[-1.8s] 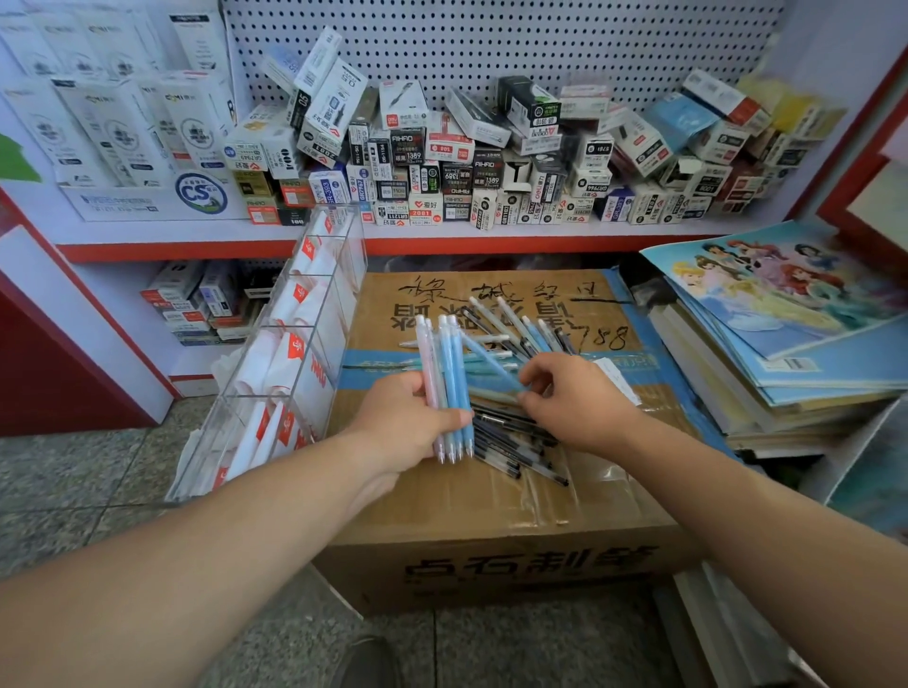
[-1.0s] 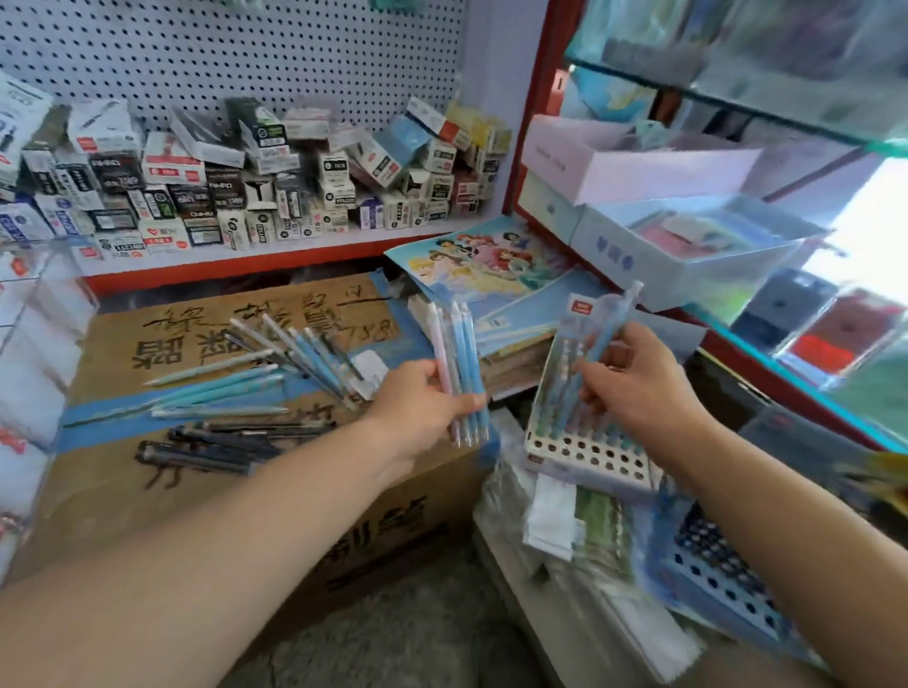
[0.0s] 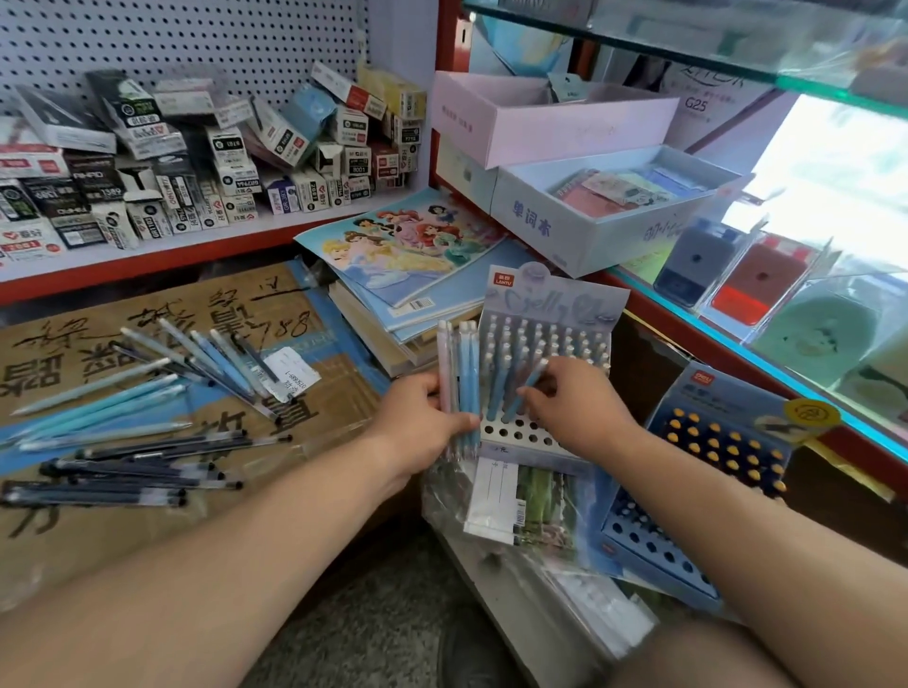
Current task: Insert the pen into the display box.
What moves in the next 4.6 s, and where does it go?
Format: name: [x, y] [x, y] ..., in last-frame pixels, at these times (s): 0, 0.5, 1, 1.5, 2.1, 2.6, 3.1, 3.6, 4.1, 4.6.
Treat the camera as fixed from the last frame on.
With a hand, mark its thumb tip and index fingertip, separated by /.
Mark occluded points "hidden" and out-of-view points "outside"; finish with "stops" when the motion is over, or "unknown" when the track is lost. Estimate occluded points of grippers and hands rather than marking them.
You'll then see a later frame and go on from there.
bunch of blue and pink pens: [460, 387] [464, 388] [488, 391] [463, 389] [474, 390] [476, 398] [470, 401] [475, 402] [500, 408] hidden
light blue pen: [525, 390] [512, 391] [528, 393] [553, 395] stops
light blue pen: hidden hidden [515, 385] [540, 380] [529, 396] hidden hidden hidden hidden [565, 396]
light blue pen: hidden hidden hidden hidden hidden [558, 371] [557, 378] [547, 396] hidden hidden
pale pink pen: hidden hidden hidden hidden hidden hidden hidden hidden [514, 402] [567, 382]
left hand: [479, 419]/[474, 389] [484, 424]/[478, 393] [501, 439]/[498, 408] [482, 424]/[480, 400] [490, 428]/[486, 402] [500, 440]/[495, 414] [497, 440]/[490, 409] [498, 441]/[493, 412] [520, 455]/[521, 428] [490, 421]/[476, 397]
right hand: [519, 384]/[521, 387] [503, 393]/[519, 411] [510, 357]/[514, 356] [536, 359]/[544, 356] [521, 369]/[549, 379] [559, 336]/[569, 328] [557, 351]/[568, 344] [538, 384]/[557, 388] [514, 363]/[518, 366] [572, 347]/[576, 349]

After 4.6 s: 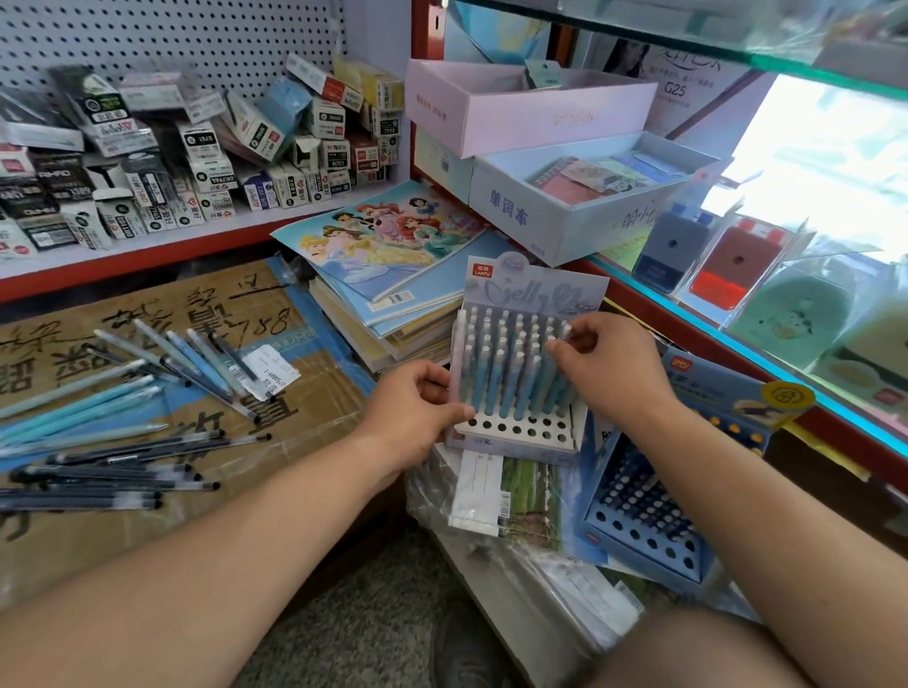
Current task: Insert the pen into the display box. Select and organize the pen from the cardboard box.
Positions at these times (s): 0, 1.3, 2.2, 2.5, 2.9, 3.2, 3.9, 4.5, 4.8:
pale pink pen: [548, 372] [553, 365] [564, 380] [563, 383] [558, 393] [558, 393] hidden hidden hidden
left hand: [470, 414]/[456, 390] [471, 398]/[461, 374] [469, 420]/[457, 364] [468, 421]/[456, 364] [467, 421]/[456, 366] [466, 420]/[458, 367] [386, 382]/[361, 335] [82, 474]/[1, 414] [71, 481]/outside
right hand: [551, 337]/[555, 339] [558, 317]/[564, 331] [562, 350]/[572, 353] [561, 356]/[567, 357] [561, 377]/[557, 362] [564, 374]/[556, 359] [425, 382]/[425, 355] [181, 399]/[194, 371] [121, 429]/[133, 415]

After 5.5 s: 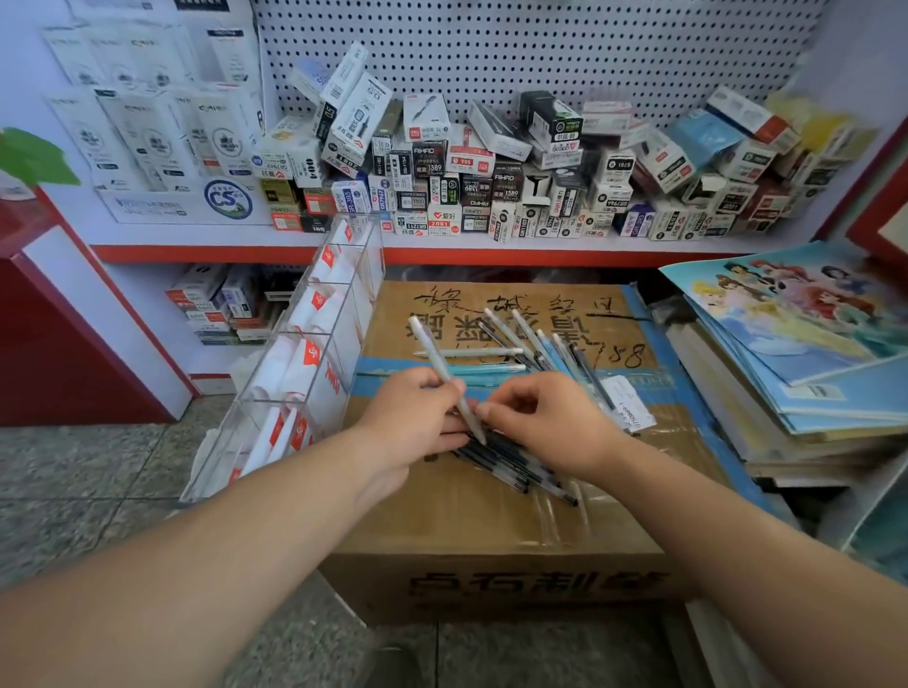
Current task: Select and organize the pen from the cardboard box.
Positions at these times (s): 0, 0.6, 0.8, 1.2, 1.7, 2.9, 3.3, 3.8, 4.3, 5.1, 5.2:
pale grey pen: [447, 379] [435, 377] [450, 345] [467, 365] [430, 371] [462, 376] [428, 371] [426, 367] [467, 363] [511, 391] [505, 390]
teal pen: [480, 382] [480, 388] [491, 358] [476, 379] [444, 374] [470, 386] [441, 374] [439, 370] [477, 371] [522, 391] [515, 394]
teal pen: [475, 370] [475, 370] [475, 370] [477, 371] [480, 372] [481, 386] [450, 371] [450, 366] [490, 361] [530, 392] [525, 395]
pale green pen: [471, 353] [471, 353] [471, 353] [471, 353] [471, 353] [471, 353] [476, 353] [474, 359] [522, 372] [537, 400] [531, 400]
left hand: [460, 382]/[467, 390] [450, 394]/[450, 379] [457, 372]/[463, 356] [475, 404]/[471, 383] [459, 398]/[450, 379] [476, 412]/[480, 389] [457, 394]/[449, 374] [453, 390]/[450, 371] [484, 393]/[494, 375] [534, 427]/[549, 411] [531, 429]/[544, 416]
right hand: [480, 406]/[482, 419] [508, 390]/[515, 386] [508, 344]/[510, 347] [491, 326]/[485, 333] [505, 368]/[506, 356] [488, 328]/[481, 347] [515, 352]/[514, 332] [495, 364]/[503, 366] [550, 313]/[544, 325] [553, 329]/[553, 348] [547, 331]/[549, 347]

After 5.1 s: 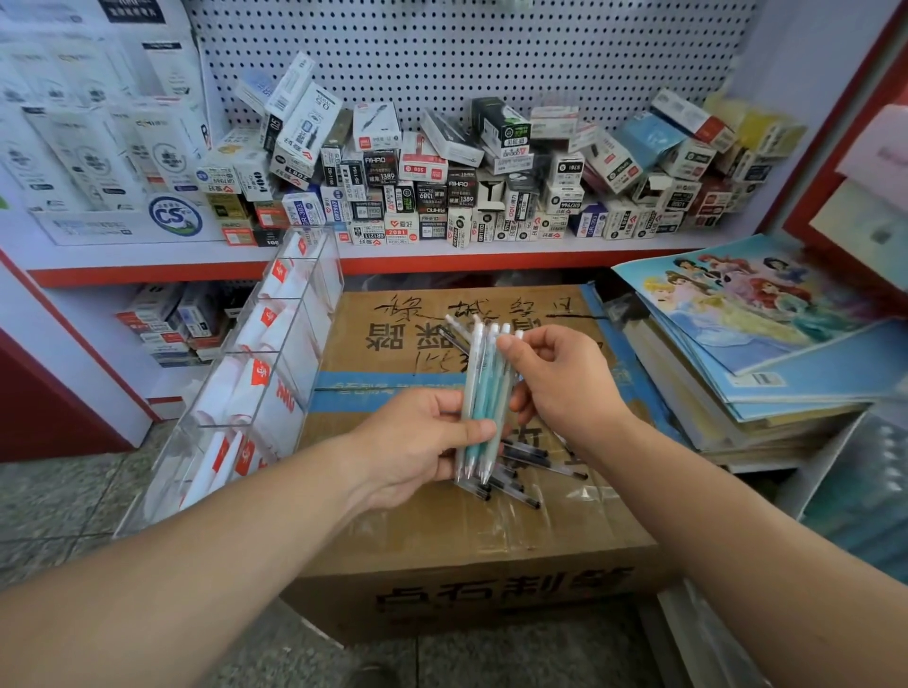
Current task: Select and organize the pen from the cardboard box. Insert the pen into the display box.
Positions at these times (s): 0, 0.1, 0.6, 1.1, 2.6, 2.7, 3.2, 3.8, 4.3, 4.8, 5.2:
pale grey pen: [470, 397] [464, 397] [450, 402] [426, 389] hidden hidden hidden hidden hidden hidden hidden
teal pen: [481, 397] [475, 400] [461, 406] [436, 392] [665, 409] [736, 432] [870, 514] [854, 506] [855, 509] [869, 527] [756, 478]
teal pen: [490, 397] [485, 400] [471, 406] [445, 392] [680, 412] [754, 436] [885, 520] [871, 513] [872, 516] [892, 536] [769, 482]
pale green pen: [499, 404] [493, 404] [477, 410] [455, 394] [736, 433] [829, 464] outside outside outside outside outside
translucent white pen: hidden hidden hidden [564, 406] [890, 445] outside outside outside outside hidden hidden
left hand: [490, 433]/[506, 416] [488, 436]/[501, 421] [479, 439]/[488, 418] [461, 417]/[458, 398] [695, 455]/[698, 428] [768, 480]/[771, 454] [898, 573]/[893, 540] [881, 561]/[884, 531] [883, 563]/[888, 533] [887, 600]/[889, 563] [773, 525]/[768, 496]
right hand: [504, 334]/[507, 353] [498, 336]/[502, 352] [473, 369]/[487, 352] [555, 378]/[553, 378] [855, 464]/[852, 453] outside outside outside outside outside outside

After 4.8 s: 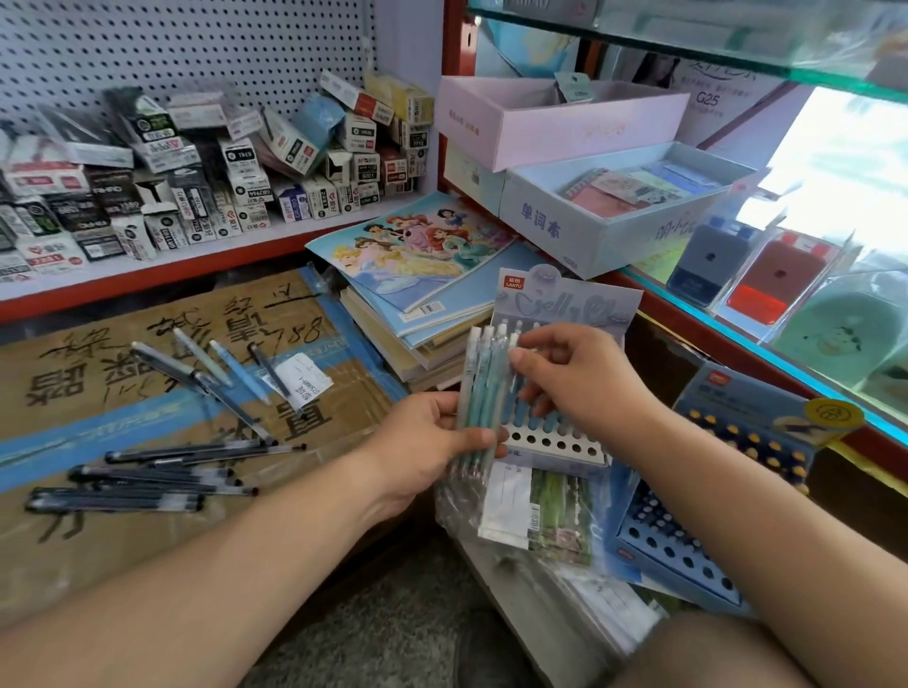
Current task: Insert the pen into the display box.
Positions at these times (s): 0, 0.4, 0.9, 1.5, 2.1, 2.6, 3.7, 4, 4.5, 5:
pale grey pen: hidden hidden hidden hidden hidden hidden [492, 395] [494, 396] [457, 381] [467, 374]
teal pen: [478, 394] [418, 388] [429, 386] [440, 386] [466, 388] [457, 391] [509, 394] [519, 395] [534, 381] [525, 401]
teal pen: [491, 394] [428, 388] [441, 387] [450, 387] [529, 372] [514, 390] hidden hidden [516, 403] [516, 403]
pale green pen: [501, 401] [504, 369] [500, 386] [491, 403] stops
left hand: [492, 440]/[497, 414] [436, 420]/[434, 399] [451, 417]/[444, 394] [459, 418]/[457, 395] [476, 429]/[481, 410] [466, 426]/[468, 406] [506, 445]/[517, 423] [507, 445]/[518, 422] [476, 422]/[478, 390] [473, 413]/[458, 396]
right hand: [515, 351]/[517, 344] [517, 334]/[522, 337] [509, 357]/[516, 357] [488, 376]/[506, 388] [537, 332]/[541, 331] [520, 368]/[526, 360] [524, 360]/[521, 370] [522, 366]/[528, 361] [536, 365]/[540, 356] [529, 377]/[534, 380]

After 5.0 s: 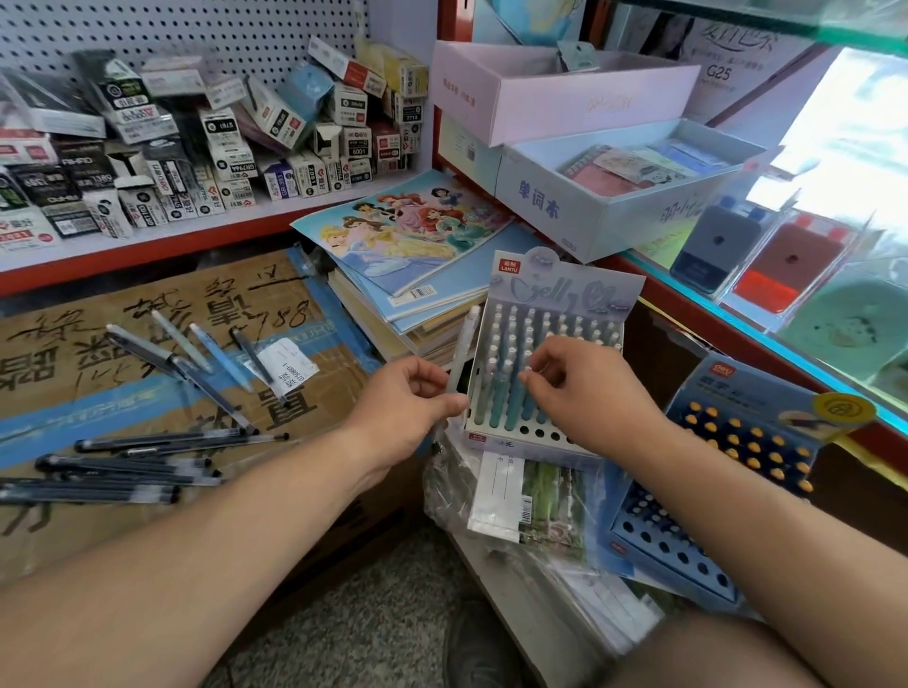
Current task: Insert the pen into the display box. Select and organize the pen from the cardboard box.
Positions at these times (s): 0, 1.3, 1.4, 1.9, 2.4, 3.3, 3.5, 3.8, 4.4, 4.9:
pale grey pen: [458, 362] [553, 386] [552, 386] [541, 399] [537, 399] hidden hidden hidden hidden hidden
black gel pen: hidden hidden hidden hidden hidden [117, 494] [85, 495] [52, 498] outside [11, 536]
left hand: [464, 403]/[449, 385] [496, 435]/[484, 368] [495, 437]/[483, 368] [489, 431]/[480, 364] [487, 428]/[484, 361] [90, 457]/[53, 445] [43, 498]/outside [38, 525]/outside [14, 489]/[40, 489] [16, 530]/[22, 519]
right hand: [524, 366]/[528, 369] [556, 363]/[564, 369] [554, 361]/[565, 369] [542, 380]/[552, 392] [528, 385]/[554, 378] [221, 432]/[226, 406] [143, 476]/[157, 442] [96, 528]/[117, 493] [40, 536]/[49, 543] [119, 489]/[143, 484]

